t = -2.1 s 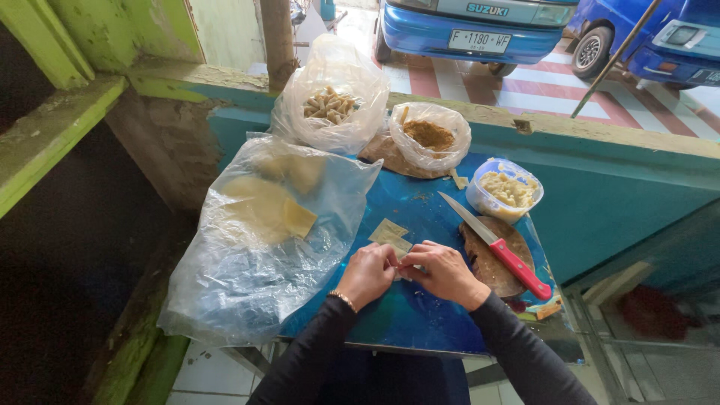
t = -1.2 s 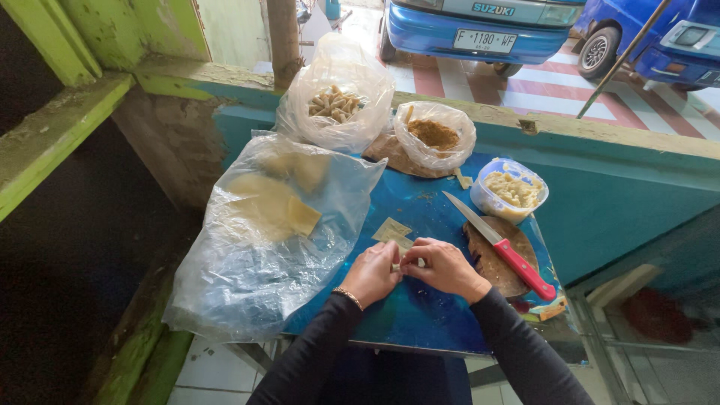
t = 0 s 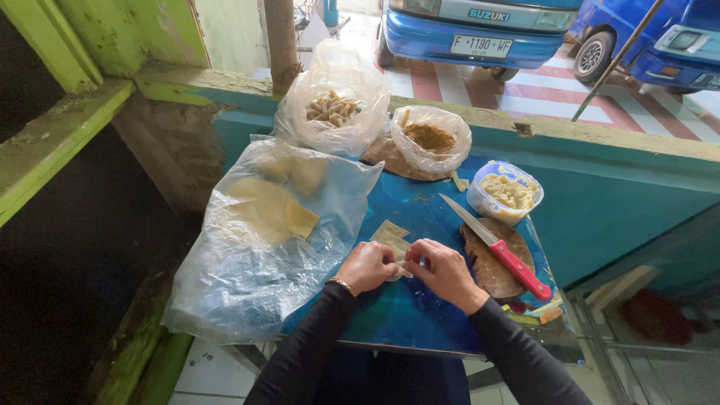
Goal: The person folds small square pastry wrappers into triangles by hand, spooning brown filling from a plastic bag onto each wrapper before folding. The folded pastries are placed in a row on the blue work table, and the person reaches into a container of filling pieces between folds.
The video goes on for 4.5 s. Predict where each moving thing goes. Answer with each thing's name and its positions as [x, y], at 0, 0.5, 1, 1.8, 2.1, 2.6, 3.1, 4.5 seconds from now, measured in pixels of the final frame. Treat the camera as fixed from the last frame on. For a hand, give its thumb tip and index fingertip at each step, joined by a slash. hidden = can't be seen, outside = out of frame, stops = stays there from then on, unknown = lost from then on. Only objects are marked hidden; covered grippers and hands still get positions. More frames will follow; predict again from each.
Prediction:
small pastry wrapper: [402, 270] [402, 270] [404, 273] [403, 272] [404, 272] [404, 269] [409, 272] [390, 175]
left hand: [396, 267]/[391, 266] [399, 268]/[390, 266] [398, 269]/[391, 266] [400, 267]/[395, 266] [399, 266]/[394, 265] [399, 265]/[393, 264] [405, 268]/[395, 266] [388, 182]/[388, 183]
right hand: [404, 267]/[410, 259] [401, 271]/[411, 261] [417, 289]/[405, 279] [408, 274]/[410, 269] [407, 267]/[408, 262] [406, 267]/[408, 261] [430, 283]/[414, 273] [435, 289]/[415, 271]

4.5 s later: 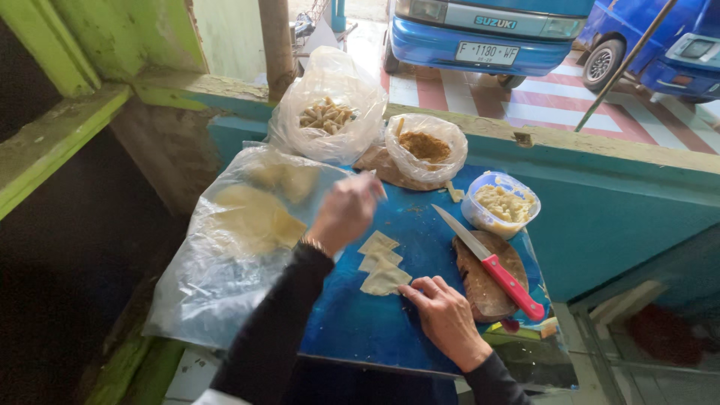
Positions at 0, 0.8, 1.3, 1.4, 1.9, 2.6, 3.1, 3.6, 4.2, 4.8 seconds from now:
small white plastic spoon: hidden hidden hidden hidden hidden hidden [430, 161] [430, 149] [438, 173] [401, 268]
left hand: [375, 193]/[376, 194] [388, 305]/[392, 289] [380, 303]/[380, 295] [379, 300]/[377, 294] [381, 305]/[378, 275] [380, 307]/[377, 284] [386, 315]/[383, 294] [367, 303]/[363, 295] [366, 294]/[360, 286] [369, 281]/[362, 279]
right hand: [422, 305]/[401, 286] [481, 250]/[476, 237] [506, 227]/[501, 219] [505, 226]/[500, 219] [409, 281]/[377, 259] [423, 144]/[423, 137] [437, 166]/[439, 162] [437, 142]/[435, 145] [458, 172]/[450, 175] [421, 264]/[417, 261]

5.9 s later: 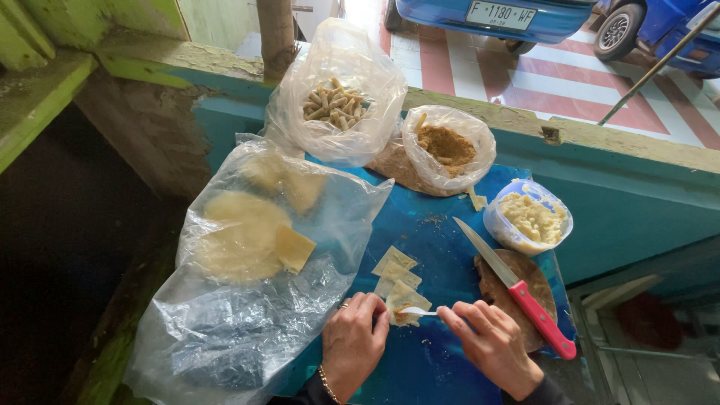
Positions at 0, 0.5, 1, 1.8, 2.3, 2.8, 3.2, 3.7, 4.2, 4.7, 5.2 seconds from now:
small white plastic spoon: [421, 312] [428, 313] [467, 148] [445, 161] stops
left hand: [387, 314]/[379, 315] [386, 313]/[379, 314] [397, 323]/[394, 313] [399, 320]/[398, 316] [396, 311]/[395, 311] [396, 313]/[396, 312] [394, 309]/[393, 310] [399, 316]/[397, 311] [396, 299]/[394, 298] stops
right hand: [460, 327]/[442, 306] [460, 324]/[450, 309] [490, 159]/[487, 141] [423, 305]/[426, 293] [427, 319]/[429, 298] [422, 311]/[425, 303] [411, 326]/[410, 307] [403, 301]/[409, 293] stops

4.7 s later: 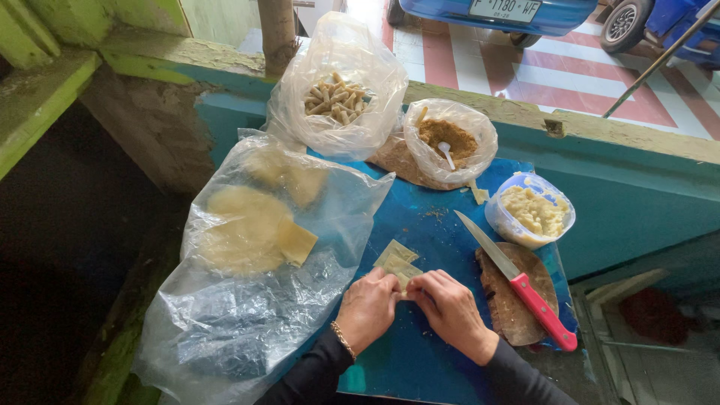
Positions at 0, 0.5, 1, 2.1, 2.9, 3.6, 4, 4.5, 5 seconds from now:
small pastry wrapper: [403, 292] [401, 286] [401, 280] [401, 276] [395, 282] [391, 273] [406, 260] [389, 73] hidden
left hand: [397, 292]/[395, 293] [398, 293]/[395, 293] [394, 283]/[393, 283] [395, 286]/[396, 277] [381, 311]/[388, 285] [378, 315]/[384, 289] [378, 315]/[383, 290] [376, 313]/[382, 289] [385, 280]/[378, 277]
right hand: [409, 297]/[411, 287] [409, 295]/[408, 286] [412, 286]/[406, 275] [411, 282]/[407, 275] [407, 281]/[407, 276] [406, 276]/[397, 266] [403, 258]/[404, 251] [403, 78]/[401, 66] [417, 278]/[427, 276]

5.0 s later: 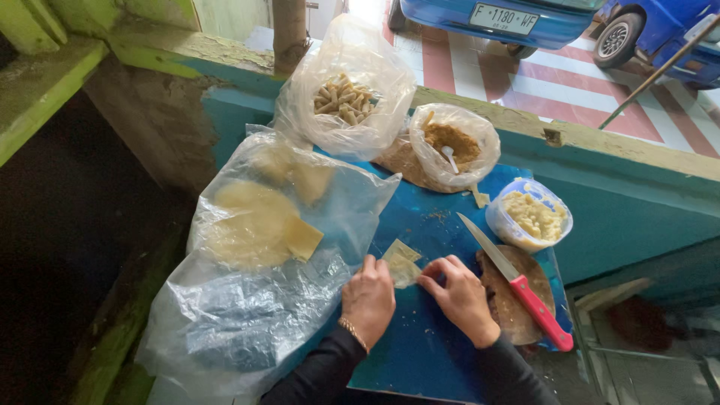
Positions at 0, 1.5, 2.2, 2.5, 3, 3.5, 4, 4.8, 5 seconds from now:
small pastry wrapper: [403, 272] [403, 282] [399, 297] stops
left hand: [389, 278]/[383, 275] [388, 282]/[382, 268] [381, 308]/[384, 294] [382, 316]/[387, 307] [381, 319]/[385, 310] [377, 321]/[383, 311] [379, 318]/[385, 306] [381, 307]/[389, 299] [381, 308]/[389, 300]
right hand: [421, 277]/[430, 275] [419, 281]/[423, 274] [543, 245]/[531, 234] [536, 243]/[523, 233] [481, 279]/[460, 268] [433, 301]/[402, 284] [475, 159]/[474, 144] [445, 154]/[459, 149] [452, 149]/[464, 143]

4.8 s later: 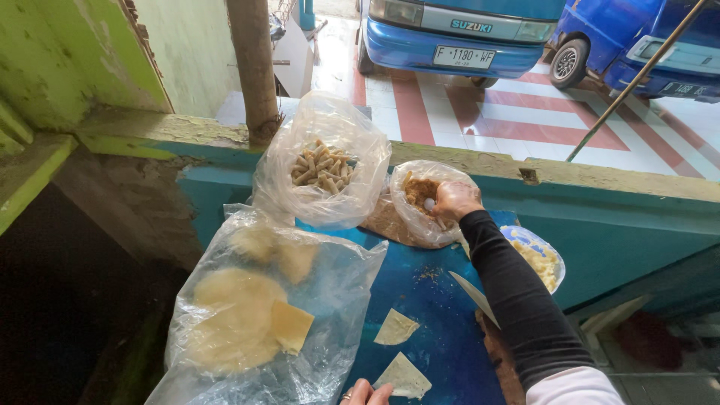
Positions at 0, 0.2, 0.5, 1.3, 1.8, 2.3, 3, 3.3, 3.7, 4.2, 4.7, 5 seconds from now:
small white plastic spoon: [432, 206] [433, 204] [436, 202] hidden hidden [451, 202] [425, 369] [421, 383] [420, 385] [425, 386] stops
left hand: [386, 389]/[393, 379] [385, 388]/[392, 379] [386, 388]/[393, 378] [384, 393]/[391, 376] [379, 386]/[378, 380] [379, 391]/[374, 388] [384, 393]/[376, 393] [388, 393]/[381, 395] [404, 399]/[392, 380] [403, 389]/[394, 382] [388, 396]/[381, 391] [387, 390]/[380, 389]
right hand: [430, 210]/[442, 203] [436, 204]/[447, 196] [439, 199]/[440, 197] [431, 213]/[441, 212] [430, 197]/[432, 197] [464, 200]/[461, 202] [444, 370]/[437, 368] [442, 389]/[438, 380] [442, 395]/[434, 384] [450, 397]/[439, 383] [461, 401]/[448, 387] [460, 396]/[447, 384]

